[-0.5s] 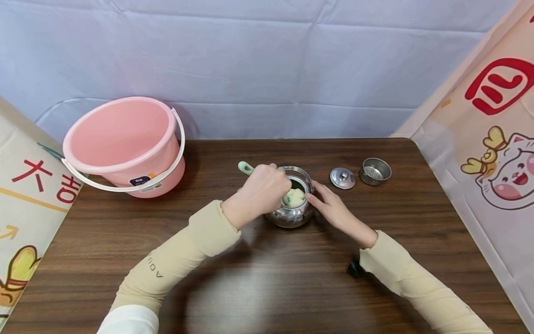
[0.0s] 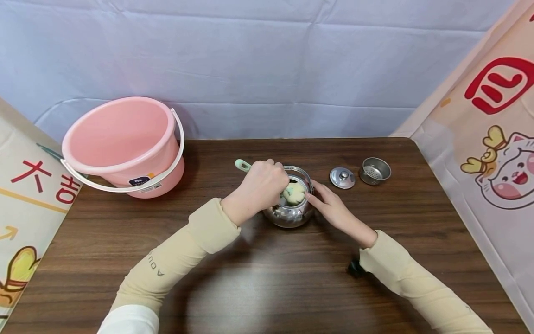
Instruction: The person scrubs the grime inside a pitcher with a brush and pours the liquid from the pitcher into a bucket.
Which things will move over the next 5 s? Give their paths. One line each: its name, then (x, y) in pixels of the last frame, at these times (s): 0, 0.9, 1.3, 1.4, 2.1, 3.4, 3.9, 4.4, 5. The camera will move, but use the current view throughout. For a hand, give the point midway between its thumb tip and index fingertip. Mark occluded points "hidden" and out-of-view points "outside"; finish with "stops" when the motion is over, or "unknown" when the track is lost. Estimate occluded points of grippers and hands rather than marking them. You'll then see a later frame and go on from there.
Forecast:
green-handled sponge brush: (285, 192) (278, 188) (277, 191) (276, 191) (280, 199) (282, 192) (279, 187) (273, 184) (271, 186)
left hand: (280, 186) (273, 187) (271, 192) (270, 192) (272, 196) (273, 187) (269, 181) (263, 180) (261, 182)

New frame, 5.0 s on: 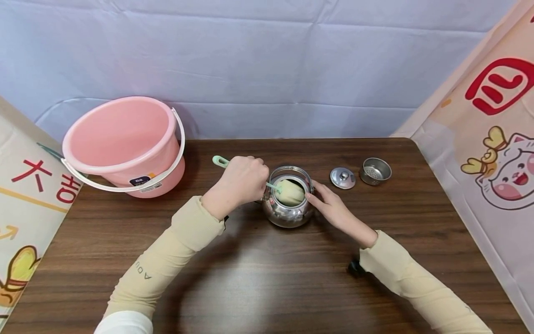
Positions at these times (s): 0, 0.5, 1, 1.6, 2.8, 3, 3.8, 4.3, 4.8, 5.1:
green-handled sponge brush: (272, 186) (272, 188) (274, 192) (280, 191) (274, 184) (274, 184) (266, 182) (263, 181) (262, 181) (259, 178)
left hand: (262, 182) (262, 183) (266, 187) (274, 195) (264, 179) (263, 179) (256, 176) (253, 176) stops

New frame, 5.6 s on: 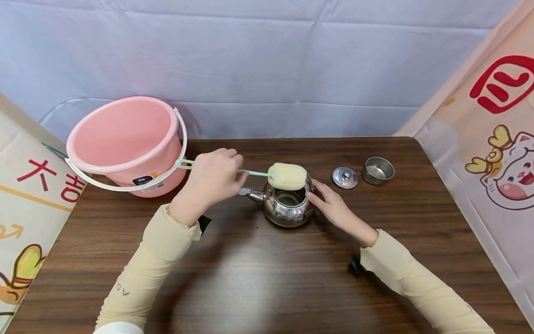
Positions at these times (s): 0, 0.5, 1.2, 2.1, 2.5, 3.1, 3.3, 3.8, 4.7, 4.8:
green-handled sponge brush: (254, 173) (251, 168) (242, 168) (208, 178) (196, 184) (186, 195) (184, 198) (184, 206) (185, 216) (185, 216)
left hand: (244, 172) (244, 170) (235, 173) (204, 185) (193, 191) (182, 202) (180, 205) (180, 211) (182, 225) (182, 225)

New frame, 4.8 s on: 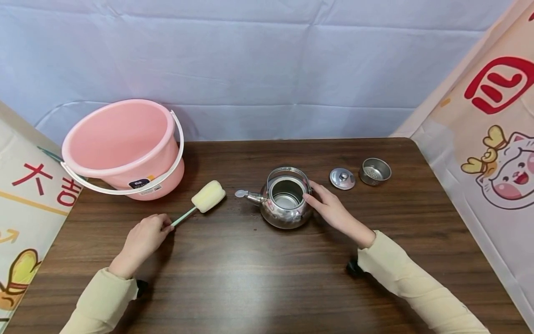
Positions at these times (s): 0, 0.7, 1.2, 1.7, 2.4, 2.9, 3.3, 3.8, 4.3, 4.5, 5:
stainless steel pitcher with spout: (286, 200) (286, 200) (286, 200) (286, 200) (286, 200) (286, 200) (285, 199) (280, 191) (273, 169) (269, 162) (255, 144)
left hand: (179, 228) (187, 209) (222, 195) (246, 189) (260, 189) (261, 193) (259, 195) (254, 186) (243, 164) (238, 156) (221, 139)

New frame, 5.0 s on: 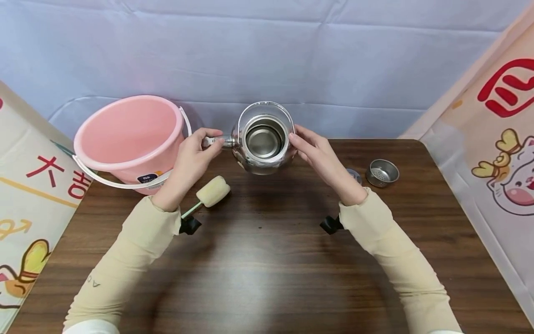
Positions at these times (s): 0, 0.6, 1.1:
stainless steel pitcher with spout: (263, 142) (243, 119) hidden
left hand: (229, 137) (207, 118) unknown
right hand: (297, 130) (276, 108) unknown

